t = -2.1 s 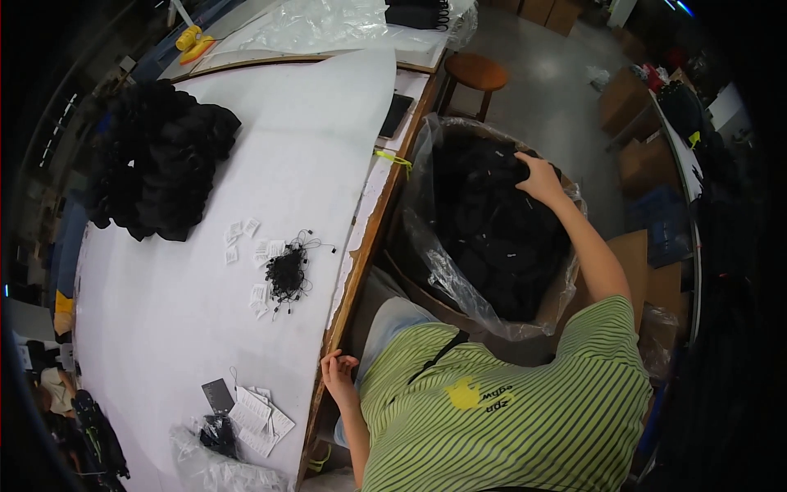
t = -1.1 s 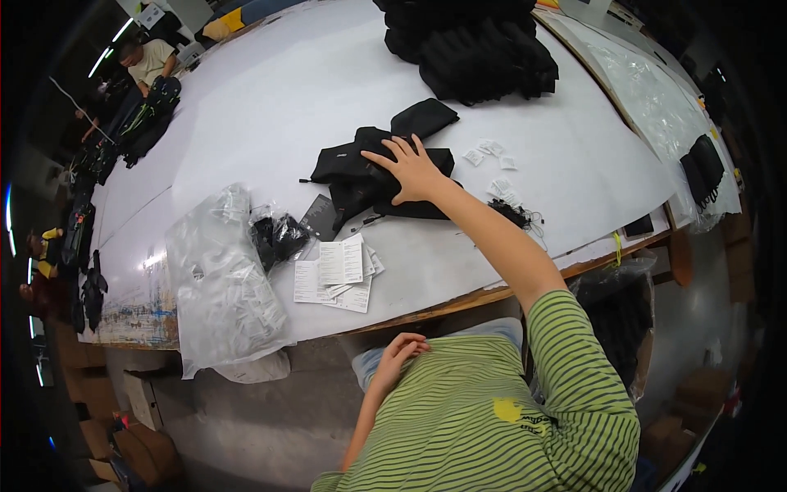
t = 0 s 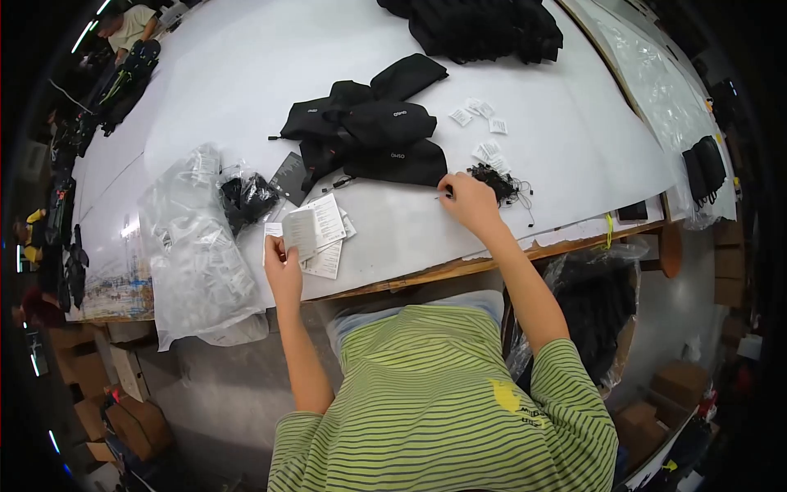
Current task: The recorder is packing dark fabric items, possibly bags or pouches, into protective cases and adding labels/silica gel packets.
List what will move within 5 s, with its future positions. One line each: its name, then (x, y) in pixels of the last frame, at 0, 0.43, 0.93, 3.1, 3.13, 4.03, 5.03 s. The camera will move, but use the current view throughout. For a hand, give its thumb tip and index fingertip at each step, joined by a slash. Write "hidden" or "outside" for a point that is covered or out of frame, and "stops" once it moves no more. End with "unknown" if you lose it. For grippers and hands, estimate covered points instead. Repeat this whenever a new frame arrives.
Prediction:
black and white folded hang tag: (293, 231) (328, 238) (342, 248) (400, 239) (403, 234) (408, 235) (435, 257)
thin black tag string: (444, 194) (468, 167) (470, 142) (402, 213) (403, 208) hidden (424, 228)
left hand: (297, 248)/(290, 245) (344, 237)/(325, 224) (350, 236)/(343, 231) (392, 214)/(401, 212) (395, 215)/(402, 210) (407, 221)/(409, 201) (427, 227)/(428, 226)
right hand: (443, 197)/(445, 189) (469, 153)/(474, 150) (498, 125)/(498, 127) (401, 215)/(403, 217) (404, 212)/(407, 213) (416, 205)/(419, 204) (432, 219)/(433, 229)

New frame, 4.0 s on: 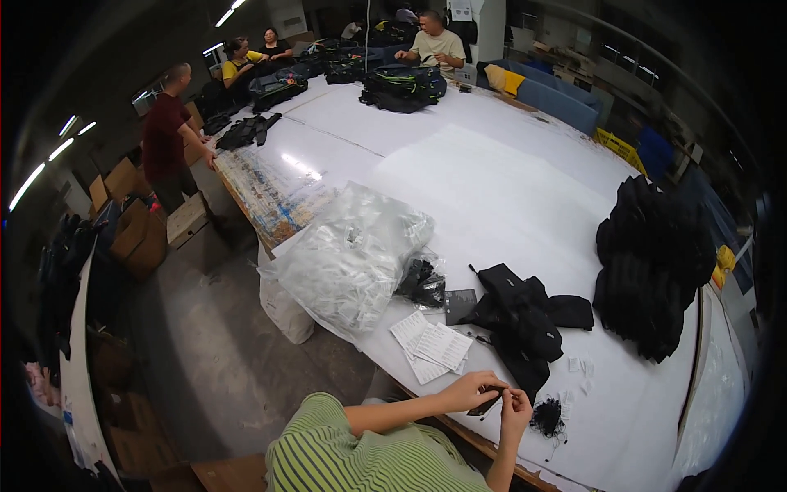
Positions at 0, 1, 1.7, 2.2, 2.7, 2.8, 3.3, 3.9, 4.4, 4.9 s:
black zippered pouch: (524, 365) (524, 365) (526, 365) (513, 369) (518, 369) (519, 370) (519, 370) (519, 370) (499, 368) (498, 398)
black and white folded hang tag: (484, 402) (484, 428) (525, 435) (489, 405) (515, 405) (517, 406) (514, 409) (519, 406) hidden hidden
thin black tag string: hidden (497, 407) (497, 401) (498, 397) (510, 398) (513, 404) (511, 405) (506, 409) hidden hidden
left hand: (495, 395)/(507, 386) (498, 408)/(499, 408) (517, 402)/(527, 394) (491, 397)/(493, 393) (503, 392)/(501, 394) (509, 400)/(505, 400) (509, 404)/(503, 404) (505, 409)/(500, 405) (475, 447)/(474, 443) (477, 397)/(491, 391)
right hand: (505, 391)/(506, 392) (506, 407)/(500, 412) (530, 434)/(526, 434) (496, 406)/(498, 403) (528, 410)/(528, 411) (526, 408)/(524, 409) (518, 404)/(513, 407) (511, 408)/(506, 415) (476, 394)/(501, 378) (512, 410)/(510, 407)

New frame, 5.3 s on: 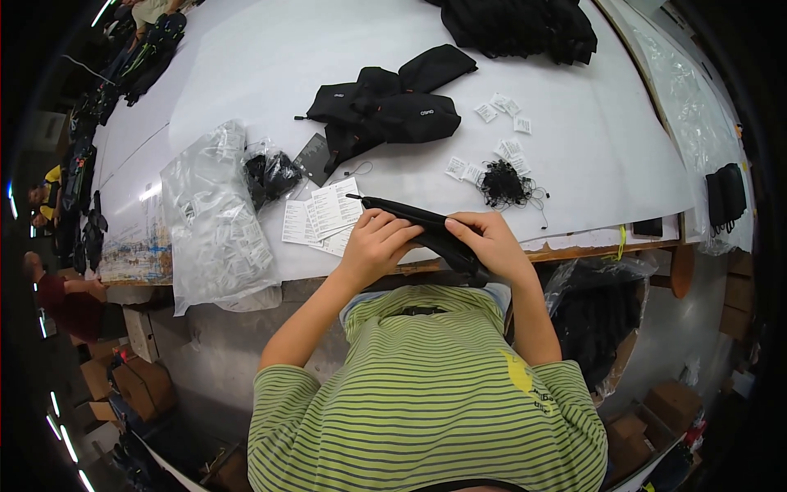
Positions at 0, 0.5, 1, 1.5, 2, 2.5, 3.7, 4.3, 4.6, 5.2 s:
black zippered pouch: (424, 229) (416, 230) (413, 211) (388, 238) (430, 294) (437, 279) (448, 250) (398, 206) (422, 239) (381, 201)
black and white folded hang tag: hidden (475, 280) (428, 260) (520, 218) (462, 226) (450, 264) hidden hidden hidden hidden
white silica gel packet: (456, 167) (456, 167) (456, 167) (456, 167) (456, 167) (456, 167) (435, 170) hidden hidden hidden
left hand: (413, 243)/(417, 229) (400, 253)/(401, 236) (413, 244)/(406, 229) (376, 255)/(367, 246) (416, 304)/(410, 292) (433, 285)/(433, 273) (437, 177)/(432, 163) (389, 201)/(391, 180) (423, 223)/(427, 213) (381, 182)/(393, 179)
right hand: (448, 225)/(443, 228) (468, 218)/(446, 196) (423, 255)/(426, 246) (519, 223)/(520, 215) (464, 202)/(464, 225) (447, 281)/(459, 277) (472, 273)/(483, 265) (452, 229)/(458, 231) (465, 199)/(453, 187) (432, 257)/(437, 242)

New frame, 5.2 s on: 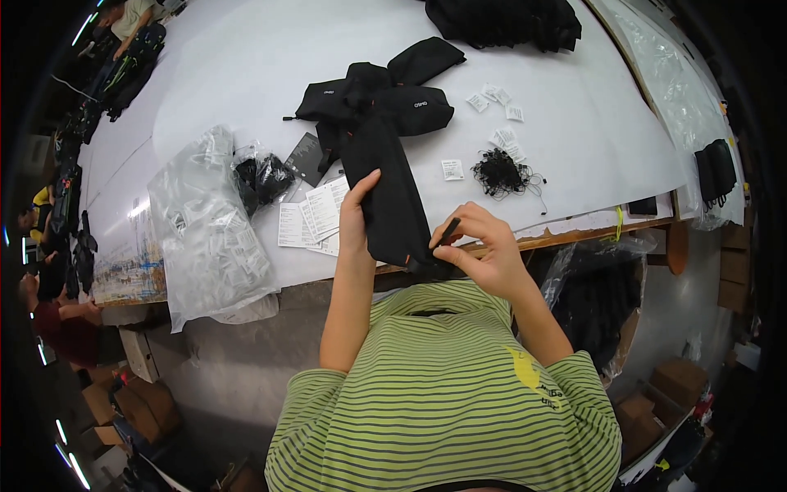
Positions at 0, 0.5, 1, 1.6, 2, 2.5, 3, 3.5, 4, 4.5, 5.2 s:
black zippered pouch: (389, 194) (433, 209) (454, 234) (548, 108) stops
black zippered pouch: (409, 111) (409, 111) (409, 111) (409, 111) (409, 111) (409, 111) (409, 111) (409, 111) (409, 111) (409, 111) (436, 164)
black and white folded hang tag: hidden hidden hidden (316, 206) (317, 207) (337, 202) (395, 210) (412, 223) (418, 253) (446, 237) (442, 217)
thin black tag string: hidden hidden hidden hidden (507, 135) (535, 128) (474, 188) (435, 205) (430, 224) (441, 199) (455, 199)
tangle of black tag strings: (499, 172) (499, 172) (499, 172) (499, 172) (499, 172) (506, 157) stops
left hand: (382, 177)/(394, 174) (383, 212)/(356, 182) (382, 230)/(398, 217) (323, 226)/(296, 210) (333, 212)/(300, 199) (330, 206)/(321, 201) (405, 207)/(398, 199) (421, 222)/(420, 209) (419, 223)/(426, 226) (430, 186)/(428, 187) (446, 199)/(429, 189)
right hand: (442, 249)/(446, 233) (461, 243)/(445, 200) (506, 220)/(501, 205) (496, 153)/(501, 148) (507, 128)/(511, 126) (548, 114)/(550, 114) (477, 182)/(479, 188) (440, 212)/(445, 210) (436, 229)/(442, 226) (447, 214)/(446, 214) (454, 205)/(458, 205)

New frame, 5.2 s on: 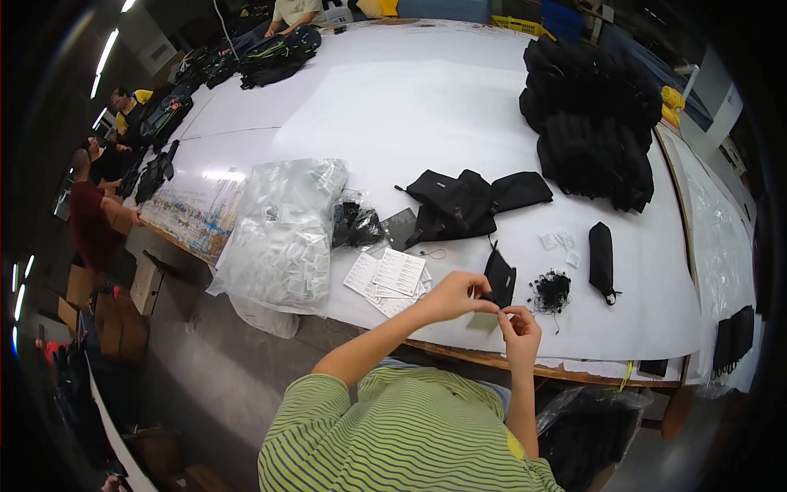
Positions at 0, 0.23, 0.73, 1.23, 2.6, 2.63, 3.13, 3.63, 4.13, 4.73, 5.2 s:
black zippered pouch: (498, 278) (490, 288) (472, 296) (471, 293) (477, 294) (477, 294) (477, 294) (477, 294) (483, 305) (482, 331) (479, 335)
black and white folded hang tag: (484, 321) (487, 333) (469, 338) (474, 340) (482, 343) (482, 343) (493, 354) hidden hidden (487, 388) (485, 384)
thin black tag string: (500, 311) (497, 313) (490, 317) (481, 320) (495, 322) (495, 322) (491, 335) hidden hidden hidden hidden
left hand: (494, 307)/(484, 295) (480, 312)/(483, 309) (462, 318)/(461, 314) (467, 304)/(470, 308) (488, 321)/(487, 318) (489, 322)/(487, 318) (489, 342)/(487, 334) (496, 365)/(491, 360) (497, 381)/(494, 372) (475, 342)/(477, 330) (467, 343)/(470, 334)
right hand: (498, 315)/(500, 317) (491, 317)/(493, 317) (471, 320)/(474, 320) (494, 317)/(499, 313) (498, 315)/(500, 325) (498, 316)/(501, 326) (492, 329)/(496, 340) (488, 315)/(497, 319) (479, 336)/(497, 327) (502, 336)/(503, 333) (494, 339)/(495, 335)

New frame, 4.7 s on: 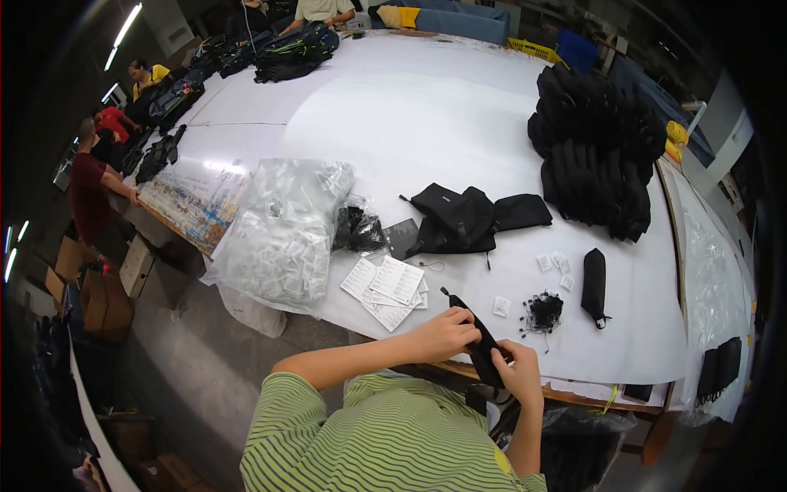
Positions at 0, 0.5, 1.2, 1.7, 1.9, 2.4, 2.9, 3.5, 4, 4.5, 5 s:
black zippered pouch: (480, 342) (476, 346) (455, 294) (461, 310) (469, 340) (466, 357) (472, 397) (471, 390) (477, 385) (507, 323) (495, 306)
black and white folded hang tag: (477, 400) (475, 396) (509, 358) (565, 303) (535, 301) (521, 310) hidden hidden hidden (493, 333) hidden
thin black tag string: hidden hidden (505, 335) (524, 307) hidden hidden hidden hidden hidden hidden hidden
left hand: (467, 354)/(471, 342) (460, 355)/(464, 346) (440, 302)/(437, 294) (441, 315)/(435, 304) (447, 344)/(444, 332) (444, 363)/(441, 350) (440, 395)/(443, 383) (476, 374)/(471, 371) (496, 314)/(497, 295) (479, 319)/(480, 286) (480, 308)/(478, 292)
right hand: (495, 350)/(496, 348) (487, 353)/(488, 348) (505, 355)/(505, 352) (567, 306)/(559, 306) (542, 301)/(528, 304) (532, 309)/(520, 326) (458, 390)/(467, 391) (463, 415)/(470, 408) (476, 405)/(485, 397) (502, 360)/(509, 352) (507, 338)/(506, 341)

